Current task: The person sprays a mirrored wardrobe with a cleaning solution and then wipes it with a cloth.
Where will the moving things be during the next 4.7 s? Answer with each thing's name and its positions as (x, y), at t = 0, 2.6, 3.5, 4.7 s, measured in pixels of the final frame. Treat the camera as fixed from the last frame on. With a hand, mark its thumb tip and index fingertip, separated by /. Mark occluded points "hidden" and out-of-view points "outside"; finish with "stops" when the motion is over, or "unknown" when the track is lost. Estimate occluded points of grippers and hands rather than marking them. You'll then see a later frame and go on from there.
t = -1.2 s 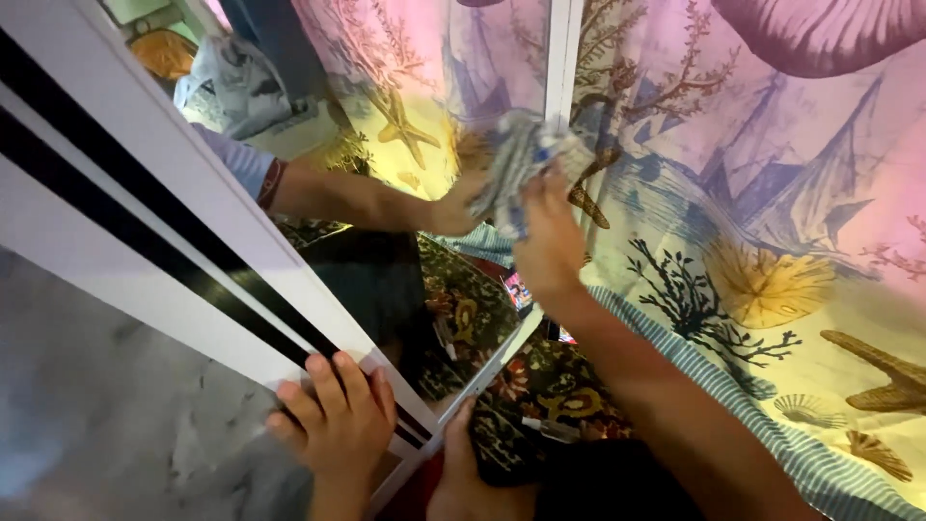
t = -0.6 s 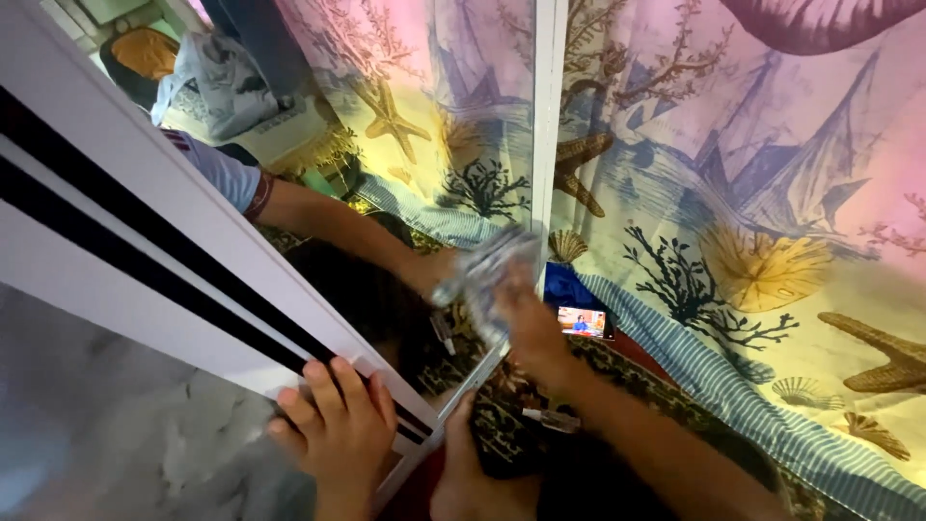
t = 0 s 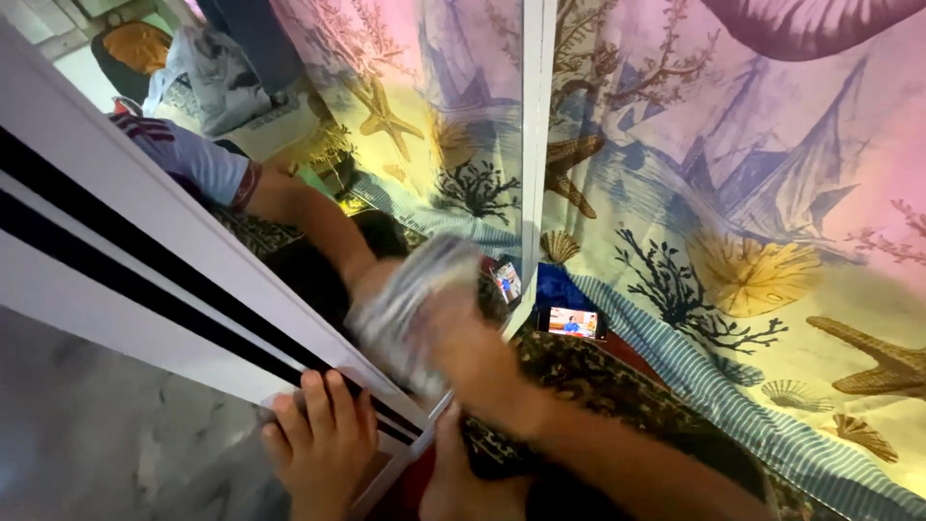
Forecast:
checkered cloth with blue stripes: (412, 307) hidden (489, 340) (483, 180)
left hand: (361, 392)/(328, 376) (383, 400)/(349, 376) (379, 402)/(349, 379) (342, 370)/(291, 343)

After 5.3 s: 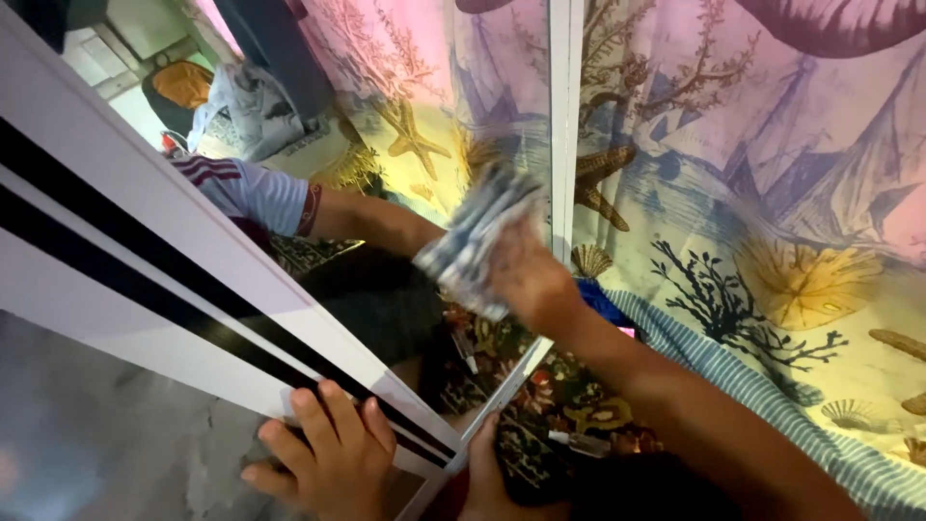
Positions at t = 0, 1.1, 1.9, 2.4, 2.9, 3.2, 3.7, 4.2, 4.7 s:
checkered cloth with blue stripes: (485, 239) (501, 155) (535, 134) (557, 97) (555, 133) (566, 124) (525, 165) (539, 167) (574, 182)
left hand: (367, 407)/(321, 378) (376, 410)/(335, 384) (338, 391)/(278, 366) (343, 396)/(286, 370) (346, 394)/(285, 371) (349, 393)/(287, 370) (348, 392)/(288, 370) (350, 391)/(288, 371) (348, 403)/(288, 387)
right hand: (493, 272)/(492, 270) (517, 207)/(495, 166) (531, 198)/(527, 136) (544, 168)/(542, 106) (546, 189)/(537, 142) (550, 171)/(557, 128) (515, 220)/(503, 183) (542, 222)/(533, 173) (565, 235)/(551, 191)

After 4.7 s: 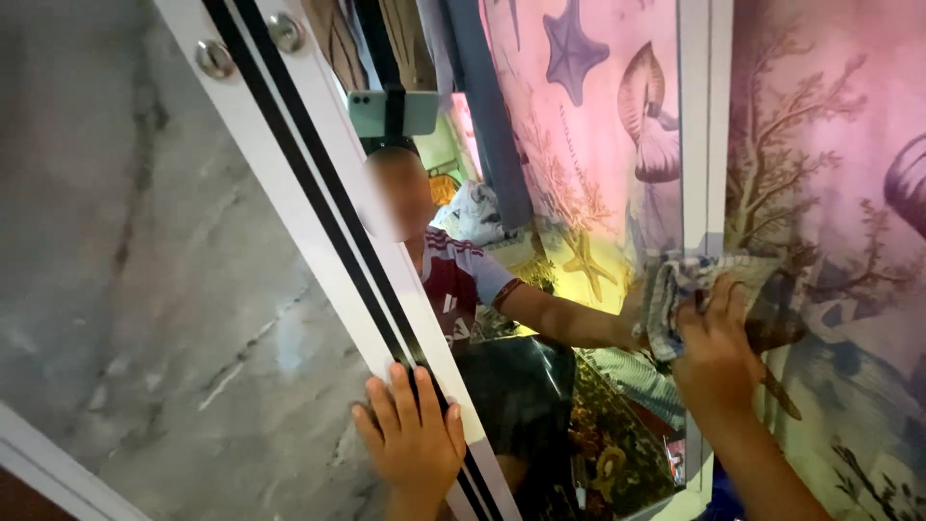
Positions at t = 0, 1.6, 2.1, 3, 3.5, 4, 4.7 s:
checkered cloth with blue stripes: (712, 300) (679, 220) (648, 332) (583, 454) (561, 400) (670, 312) (636, 64)
left hand: (451, 405)/(417, 369) (453, 424)/(415, 388) (451, 420)/(415, 387) unknown
right hand: (692, 348)/(684, 301) (662, 246)/(661, 218) (635, 364)/(633, 341) (587, 467)/(596, 458) (546, 405)/(570, 380) (653, 332)/(670, 308) (629, 119)/(629, 61)

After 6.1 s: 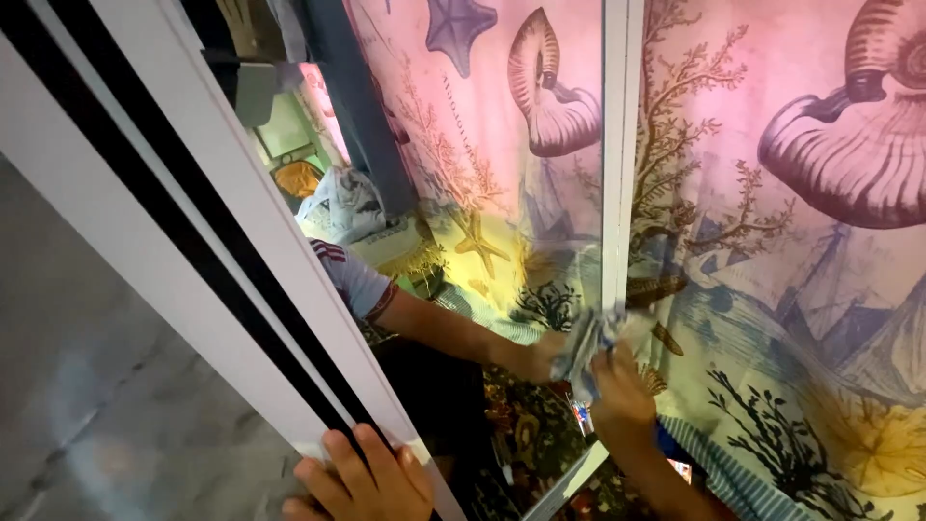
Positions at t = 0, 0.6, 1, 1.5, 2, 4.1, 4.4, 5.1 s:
checkered cloth with blue stripes: (593, 347) outside outside outside outside outside outside (493, 347)
left hand: (401, 453)/(356, 425) outside/(440, 497) outside outside outside outside outside (520, 426)/(539, 361)
right hand: (610, 384)/(600, 350) outside outside outside outside outside outside outside

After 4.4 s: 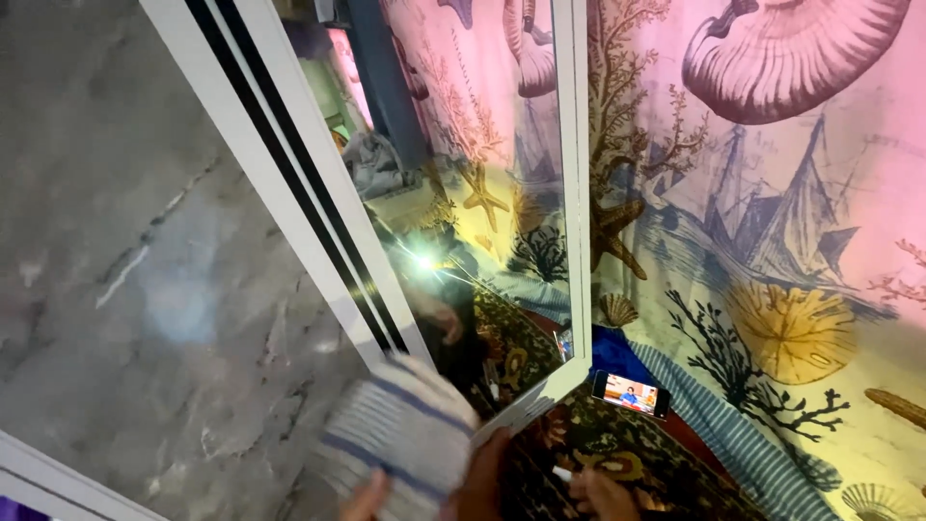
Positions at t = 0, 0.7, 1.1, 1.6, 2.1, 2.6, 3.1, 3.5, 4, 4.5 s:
checkered cloth with blue stripes: (398, 437) (422, 204) (282, 86) (425, 395) (349, 166) (441, 392) (435, 330) (474, 420) (488, 401) (439, 462)
small clear spray bottle: (570, 478) (562, 495) (565, 482) (565, 489) (568, 477) (562, 470) (569, 482) (569, 503) (552, 495) (563, 485)
left hand: (369, 508)/(362, 470) (443, 263)/(455, 217) (331, 174)/(328, 108) (414, 442)/(434, 402) (388, 233)/(382, 179) (426, 444)/(444, 400) (435, 377)/(442, 334) (471, 461)/(474, 428) (491, 443)/(497, 410) (449, 476)/(443, 445)
right hand: (598, 457)/(575, 480) (582, 468)/(565, 481) (586, 469)/(571, 482) (579, 477)/(572, 480) (581, 469)/(573, 470) (567, 470)/(562, 472) (575, 479)/(569, 484) (575, 518)/(574, 508) (562, 498)/(560, 491) (562, 502)/(563, 490)

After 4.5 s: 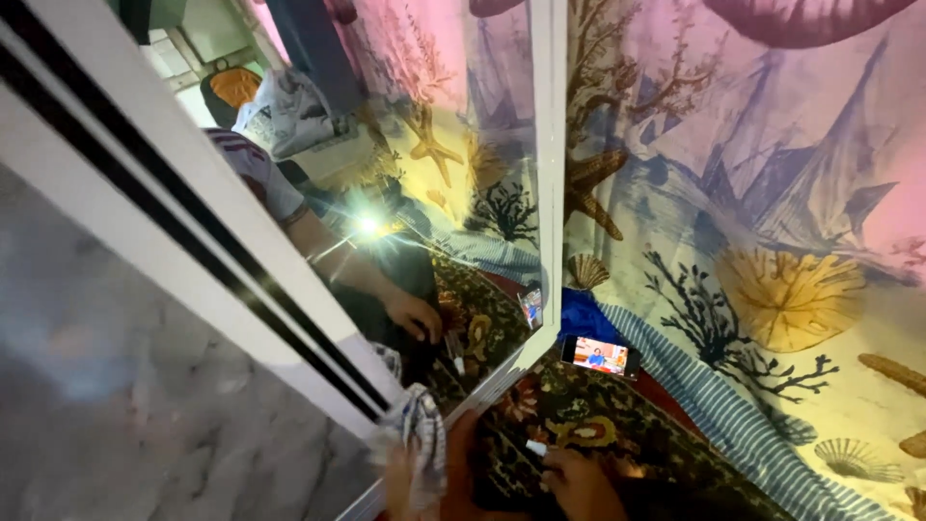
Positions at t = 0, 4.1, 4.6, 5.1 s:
checkered cloth with blue stripes: (412, 441) hidden hidden (376, 476)
small clear spray bottle: (544, 452) (571, 355) (641, 366) (573, 389)
right hand: (544, 478)/(545, 464) (535, 341)/(589, 300) (617, 358)/(656, 329) (554, 404)/(584, 360)

